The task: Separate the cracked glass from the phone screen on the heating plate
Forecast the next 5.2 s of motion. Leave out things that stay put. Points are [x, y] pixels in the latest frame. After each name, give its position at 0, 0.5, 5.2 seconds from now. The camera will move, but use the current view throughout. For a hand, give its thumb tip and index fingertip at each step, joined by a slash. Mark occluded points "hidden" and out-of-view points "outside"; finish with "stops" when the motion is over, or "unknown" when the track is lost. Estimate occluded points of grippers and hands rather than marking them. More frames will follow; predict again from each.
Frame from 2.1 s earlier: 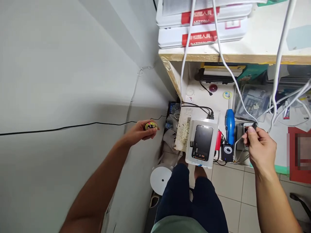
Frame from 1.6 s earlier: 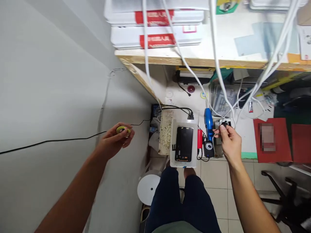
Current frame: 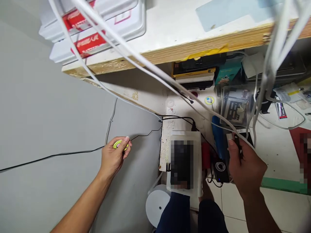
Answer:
small yellow spool of cutting wire: [120, 145] [125, 172] [132, 170]
thin black stick tool: [238, 144] [223, 117] [236, 160]
left hand: [130, 137]/[129, 142] [132, 162]/[134, 168] [140, 161]/[141, 166]
right hand: [230, 143]/[232, 134] [213, 118]/[221, 114] [227, 158]/[233, 168]

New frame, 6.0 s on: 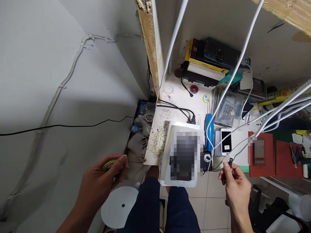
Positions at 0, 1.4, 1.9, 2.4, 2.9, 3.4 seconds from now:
small yellow spool of cutting wire: [111, 166] [87, 188] [100, 188] [113, 188] [122, 188] [139, 179]
thin black stick tool: [229, 165] [217, 162] [224, 166] [223, 177] [230, 182] [237, 199]
left hand: [126, 156]/[123, 161] [106, 178]/[99, 183] unknown
right hand: [224, 162]/[223, 169] [212, 158]/[210, 165] [223, 161]/[218, 164] [222, 172]/[221, 161] [231, 176]/[226, 172] [237, 191]/[233, 188]

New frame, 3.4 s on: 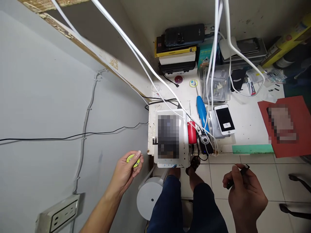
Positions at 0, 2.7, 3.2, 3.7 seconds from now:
small yellow spool of cutting wire: [133, 161] [143, 165] [138, 179] [136, 191]
thin black stick tool: [238, 177] [262, 132] [253, 134] [244, 135]
left hand: [142, 151]/[139, 157] [146, 151]/[151, 162] [141, 163]/[145, 179] [137, 175]/[142, 192]
right hand: [235, 166]/[235, 167] [247, 130]/[257, 127] unknown

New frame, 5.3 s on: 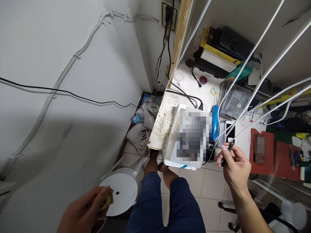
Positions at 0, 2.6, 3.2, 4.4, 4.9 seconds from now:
small yellow spool of cutting wire: [104, 203] hidden [125, 133] [150, 152] [147, 161]
thin black stick tool: [227, 153] [218, 178] [217, 206] [262, 174] [255, 169]
right hand: [223, 147]/[223, 145] [217, 171]/[216, 169] [217, 199]/[215, 195] [254, 166]/[257, 168] unknown

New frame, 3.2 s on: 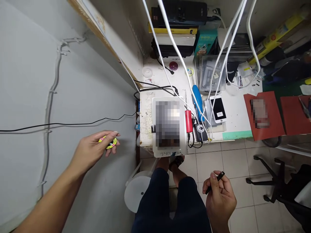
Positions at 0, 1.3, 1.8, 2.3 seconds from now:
small yellow spool of cutting wire: [108, 142] [133, 151] [132, 160] [126, 182]
thin black stick tool: [215, 182] [256, 138] [246, 135] [236, 133]
left hand: [117, 132]/[119, 138] [141, 141]/[143, 149] [137, 147]/[141, 155] [129, 168]/[137, 176]
right hand: [212, 175]/[213, 173] [245, 133]/[252, 134] unknown

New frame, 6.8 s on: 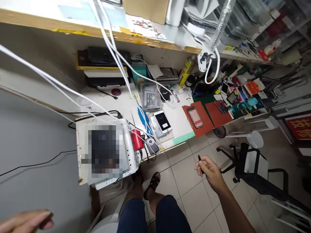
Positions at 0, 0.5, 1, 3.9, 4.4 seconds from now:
small yellow spool of cutting wire: hidden hidden hidden [63, 125] [39, 154]
thin black stick tool: [201, 164] [189, 159] [183, 161] hidden hidden
right hand: [199, 161]/[197, 162] [190, 155]/[187, 162] [179, 156]/[182, 160] unknown

